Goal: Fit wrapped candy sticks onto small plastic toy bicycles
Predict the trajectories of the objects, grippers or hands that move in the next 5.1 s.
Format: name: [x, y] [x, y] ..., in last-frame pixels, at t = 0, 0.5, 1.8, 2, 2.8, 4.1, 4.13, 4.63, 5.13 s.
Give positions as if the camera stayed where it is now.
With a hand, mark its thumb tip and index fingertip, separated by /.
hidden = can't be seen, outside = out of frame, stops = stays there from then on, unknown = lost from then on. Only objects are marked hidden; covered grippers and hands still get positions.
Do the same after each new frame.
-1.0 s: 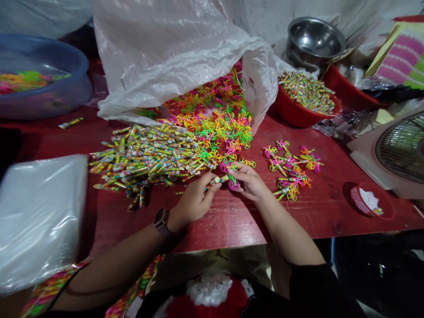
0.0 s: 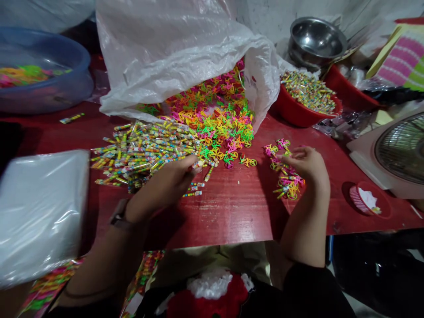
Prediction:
orange and yellow toy bicycle: [248, 162] [248, 158] [237, 178] [234, 180] hidden hidden hidden hidden hidden
wrapped candy stick: [197, 185] [200, 187] [221, 180] [220, 182] hidden hidden hidden hidden hidden
green and yellow toy bicycle: hidden hidden hidden hidden [226, 159] [221, 168] stops
wrapped candy stick: hidden hidden hidden hidden [199, 164] [208, 177] [208, 177] [211, 176] [213, 178]
left hand: [199, 173]/[198, 177] [198, 192]/[195, 186] [221, 185]/[216, 192] [220, 184]/[214, 193] [210, 164]/[209, 163] [222, 177]/[214, 178] [222, 177]/[213, 179] [219, 180]/[206, 182] [214, 186]/[212, 182]
right hand: [275, 154]/[285, 152] [244, 161]/[246, 154] [231, 172]/[231, 173] [227, 173]/[232, 175] [225, 164]/[229, 157] [225, 167]/[224, 167] [225, 167]/[223, 167] [226, 167]/[226, 170] [219, 170]/[224, 175]

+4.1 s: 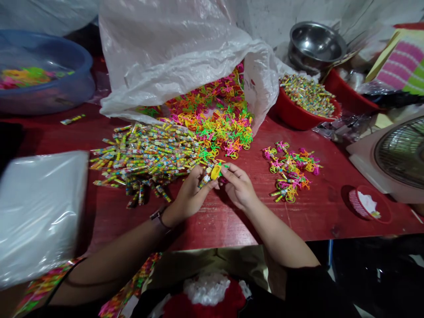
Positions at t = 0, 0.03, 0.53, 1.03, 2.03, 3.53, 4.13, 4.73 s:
pink and yellow toy bicycle: hidden hidden hidden [231, 151] [235, 154] [263, 172] hidden hidden
wrapped candy stick: hidden hidden hidden hidden [206, 173] [257, 178] hidden hidden
orange toy bicycle: hidden hidden hidden hidden hidden hidden [241, 145] [235, 161]
left hand: [219, 180]/[211, 181] [219, 180]/[211, 182] [216, 182]/[203, 185] [212, 188]/[209, 184] [213, 172]/[214, 173] [203, 176]/[211, 172] [197, 176]/[205, 172] [214, 170]/[214, 176]
right hand: [222, 170]/[221, 169] [222, 170]/[221, 170] [223, 170]/[224, 173] [216, 172]/[222, 178] [235, 160]/[239, 151] [260, 172]/[262, 170] [240, 150]/[238, 141] [235, 158]/[235, 151]

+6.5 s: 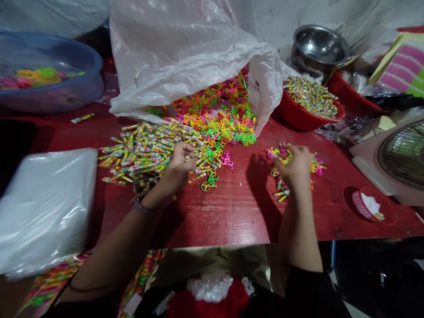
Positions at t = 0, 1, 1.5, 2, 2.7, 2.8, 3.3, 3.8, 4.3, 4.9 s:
green and yellow toy bicycle: [209, 181] [225, 174] [222, 172] [284, 162] hidden hidden hidden hidden hidden hidden
wrapped candy stick: [187, 156] [215, 175] [216, 176] hidden hidden hidden hidden hidden hidden hidden
pink toy bicycle: [227, 160] [227, 160] [227, 160] [227, 160] [223, 170] [223, 171] [228, 172] [225, 171] [271, 160] hidden
wrapped candy stick: hidden hidden hidden [199, 172] [211, 175] [212, 176] [218, 178] [216, 178] hidden hidden
left hand: [193, 163]/[192, 151] [227, 178]/[224, 179] [224, 175]/[220, 180] [205, 176]/[200, 170] [221, 176]/[222, 173] [223, 178]/[223, 173] [222, 180]/[221, 177] [221, 179]/[219, 179] [209, 172]/[203, 167] [209, 170]/[208, 168]
right hand: [274, 157]/[276, 149] [227, 171]/[227, 172] [225, 172]/[228, 176] [277, 158]/[277, 153] [229, 166]/[230, 168] [228, 167]/[227, 170] [228, 169]/[227, 171] [227, 169]/[226, 177] [265, 160]/[269, 155] [218, 158]/[218, 156]

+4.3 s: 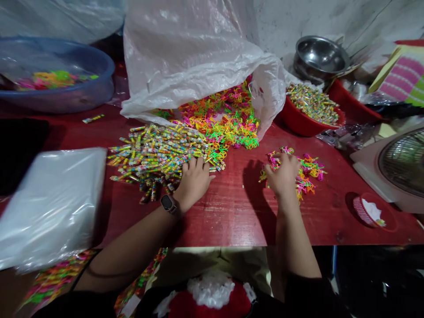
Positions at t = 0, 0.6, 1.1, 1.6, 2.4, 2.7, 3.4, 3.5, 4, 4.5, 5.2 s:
green and yellow toy bicycle: hidden [220, 155] [233, 167] [230, 172] [232, 168] [230, 169] [228, 170] [228, 170] [244, 166] hidden hidden
wrapped candy stick: hidden hidden [216, 169] [213, 167] [217, 174] [217, 176] [216, 177] [216, 177] [237, 173] hidden hidden
green and orange toy bicycle: hidden hidden hidden hidden hidden hidden hidden hidden hidden [223, 146] [229, 168]
left hand: [213, 174]/[207, 169] [213, 171]/[212, 170] [221, 164]/[215, 168] [222, 167]/[220, 167] [227, 176]/[223, 178] [223, 177]/[220, 177] [222, 177]/[220, 178] [222, 177]/[220, 178] [221, 171]/[218, 171] [216, 166]/[211, 165] [227, 176]/[225, 177]
right hand: [268, 163]/[271, 158] [222, 160]/[222, 159] [240, 161]/[241, 160] [230, 165]/[233, 168] [235, 165]/[235, 170] [234, 166]/[234, 170] [231, 168]/[233, 174] [231, 168]/[233, 173] [250, 166]/[251, 169] [220, 152]/[225, 146] [233, 164]/[231, 168]

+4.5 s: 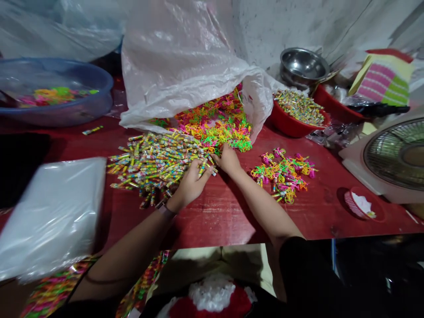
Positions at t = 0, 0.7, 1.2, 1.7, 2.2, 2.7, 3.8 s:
green and orange toy bicycle: [218, 150] [224, 170] [228, 183] [230, 173] [225, 175] [223, 174] [257, 189]
wrapped candy stick: [202, 169] [210, 175] [213, 171] [215, 172] [219, 179] [218, 181] [255, 202]
left hand: [212, 168]/[207, 168] [222, 177]/[221, 178] [219, 173]/[219, 179] [219, 176]/[219, 179] [220, 181]/[225, 182] [216, 182]/[221, 183] [211, 182]/[213, 183]
right hand: [215, 156]/[220, 150] [227, 165]/[226, 170] [225, 184]/[228, 185] [228, 174]/[230, 177] [226, 173]/[227, 179] [220, 175]/[226, 180] [243, 153]/[242, 148]

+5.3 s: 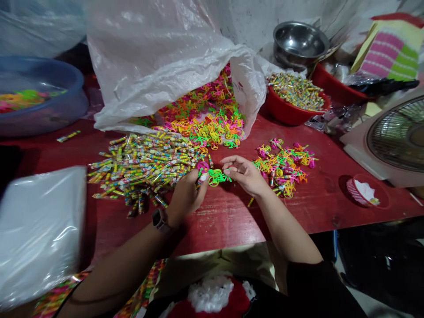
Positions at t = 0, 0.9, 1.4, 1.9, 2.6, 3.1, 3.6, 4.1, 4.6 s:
green and pink toy bicycle: [204, 170] [206, 177] [199, 167] [199, 167] [214, 172] [215, 173] [225, 168] [217, 174] [257, 177]
green toy bicycle: [219, 177] [217, 175] [210, 174] [218, 175] [226, 196] stops
wrapped candy stick: [202, 178] [208, 185] [191, 175] [191, 172] [202, 177] [207, 185] [211, 179] [212, 184] [254, 200]
left hand: [207, 178]/[203, 183] [205, 186]/[207, 180] [203, 173]/[193, 185] [203, 171]/[197, 180] [214, 182]/[211, 184] [217, 185]/[214, 193] [214, 182]/[213, 189] [205, 190]/[211, 181] [209, 181]/[210, 175]
right hand: [224, 173]/[223, 163] [219, 179]/[220, 170] [217, 174]/[221, 167] [225, 176]/[227, 169] [209, 175]/[211, 176] [217, 173]/[216, 173] [223, 166]/[225, 171] [213, 172]/[220, 177] [262, 156]/[268, 154]

